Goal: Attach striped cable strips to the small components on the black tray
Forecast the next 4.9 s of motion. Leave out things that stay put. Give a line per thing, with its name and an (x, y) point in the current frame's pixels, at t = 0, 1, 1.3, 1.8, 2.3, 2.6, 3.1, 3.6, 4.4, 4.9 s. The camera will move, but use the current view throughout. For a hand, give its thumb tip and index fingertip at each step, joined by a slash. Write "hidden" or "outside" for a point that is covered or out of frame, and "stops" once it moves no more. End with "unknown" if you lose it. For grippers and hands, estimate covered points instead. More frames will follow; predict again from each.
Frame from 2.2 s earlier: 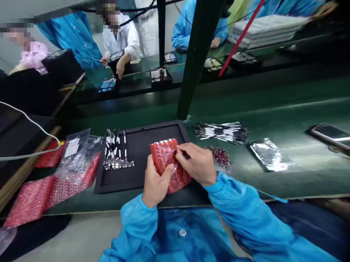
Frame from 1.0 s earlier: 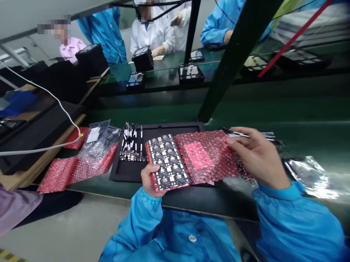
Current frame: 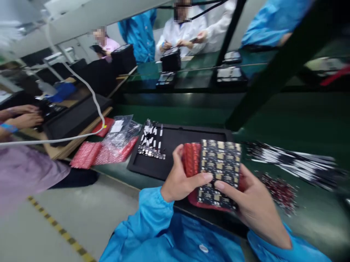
red bubble wrap package: (196, 173) (74, 161) (82, 157) (86, 155) (94, 149) stops
circuit board panel: (220, 173) (90, 153) (92, 150) (92, 146) (94, 145) (182, 156) (201, 139) (203, 136) (206, 135) (206, 135)
circuit board strip: hidden hidden hidden hidden hidden hidden hidden hidden (211, 165) (184, 150)
circuit board strip: hidden hidden hidden hidden hidden hidden hidden hidden (226, 170) (222, 164)
left hand: (210, 176)/(190, 146) (90, 146)/(86, 149) (94, 148)/(86, 147) (98, 153)/(88, 148) (101, 151)/(93, 144) (179, 171)/(176, 150) (194, 152)/(200, 137) (198, 145)/(202, 131) (212, 146)/(216, 157) (185, 136)/(184, 142)

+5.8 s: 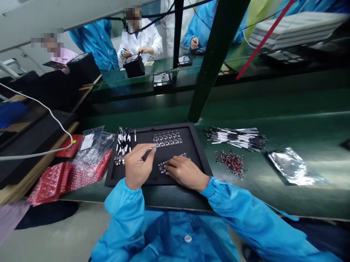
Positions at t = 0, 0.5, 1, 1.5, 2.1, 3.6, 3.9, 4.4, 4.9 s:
circuit board strip: (149, 149) (176, 157) (190, 136) (183, 136) (181, 140) (174, 159) (176, 155) (191, 148) (186, 149)
left hand: (155, 150)/(157, 146) (169, 156)/(182, 159) (169, 146)/(165, 133) (180, 137)/(179, 140) (173, 132)/(169, 134) (167, 144)/(170, 147) (180, 146)/(175, 152) (179, 143)/(175, 148) (187, 142)/(181, 150)
right hand: (168, 170)/(169, 170) (176, 150)/(178, 155) (191, 134)/(194, 139) (184, 137)/(187, 139) (182, 141)/(186, 141) (180, 141)/(186, 151) (180, 142)/(186, 154) (197, 132)/(202, 144) (190, 138)/(193, 150)

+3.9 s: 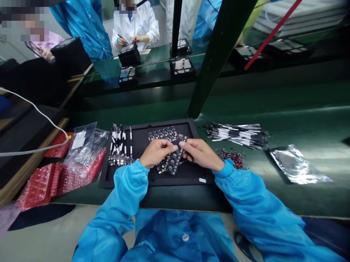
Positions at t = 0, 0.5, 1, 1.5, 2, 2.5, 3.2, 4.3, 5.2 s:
circuit board strip: (175, 156) (191, 148) (185, 150) (194, 144) (193, 146) (201, 136) (194, 138) (185, 162) (195, 162)
left hand: (179, 147)/(174, 153) (177, 142)/(173, 148) (187, 142)/(180, 150) (185, 137)/(179, 143) (194, 140)/(183, 146) (194, 151)/(188, 155) (189, 144)/(180, 152) (176, 141)/(171, 146) (174, 143)/(167, 151)
right hand: (180, 142)/(185, 154) (198, 131)/(203, 144) (191, 137)/(193, 150) (202, 130)/(206, 144) (197, 133)/(198, 146) (207, 127)/(209, 142) (192, 138)/(195, 152) (180, 163)/(190, 168) (194, 144)/(203, 155)

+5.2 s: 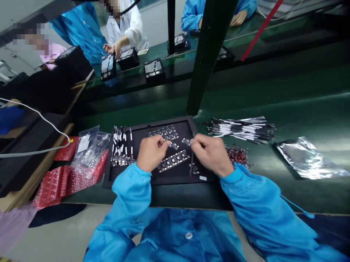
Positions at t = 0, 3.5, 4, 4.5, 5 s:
circuit board strip: (174, 161) (174, 161) (174, 161) (176, 161) (176, 146)
clear plastic bag with white label: (88, 148) (66, 152) (86, 159) stops
left hand: (171, 143)/(164, 150) (29, 141)/(34, 141) (74, 187)/(75, 177) (168, 171)/(166, 165) (173, 157)/(164, 156)

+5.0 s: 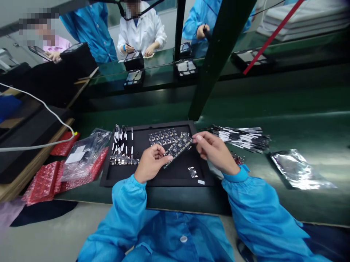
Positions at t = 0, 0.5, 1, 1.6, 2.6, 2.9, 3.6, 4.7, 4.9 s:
circuit board strip: (177, 148) (178, 168) (180, 158) (185, 167) (191, 155) (189, 155) (188, 152) (187, 148) (190, 150)
left hand: (174, 158)/(166, 156) (180, 151)/(176, 159) (183, 156)/(180, 160) (177, 156)/(178, 158) (177, 161)/(179, 158) (182, 147)/(183, 154) (166, 160)/(164, 165) (181, 152)/(177, 158) (172, 147)/(169, 152)
right hand: (195, 138)/(191, 141) (182, 158)/(188, 168) (182, 149)/(192, 162) (193, 146)/(200, 159) (205, 136)/(209, 149) (199, 138)/(204, 151) (195, 141)/(200, 154) (188, 147)/(198, 159) (194, 143)/(200, 156)

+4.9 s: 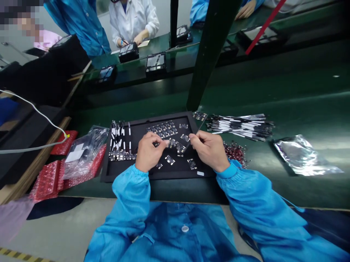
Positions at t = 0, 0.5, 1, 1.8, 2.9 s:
circuit board strip: (188, 143) (186, 143) (208, 131) (187, 142) (194, 148)
left hand: (169, 140)/(166, 146) (182, 144)/(178, 150) (195, 152)/(189, 150) (188, 132)/(181, 141) (190, 133)/(182, 142)
right hand: (191, 135)/(198, 148) (188, 136)/(194, 149) (207, 126)/(210, 140) (187, 141)/(198, 152) (194, 143)/(198, 149)

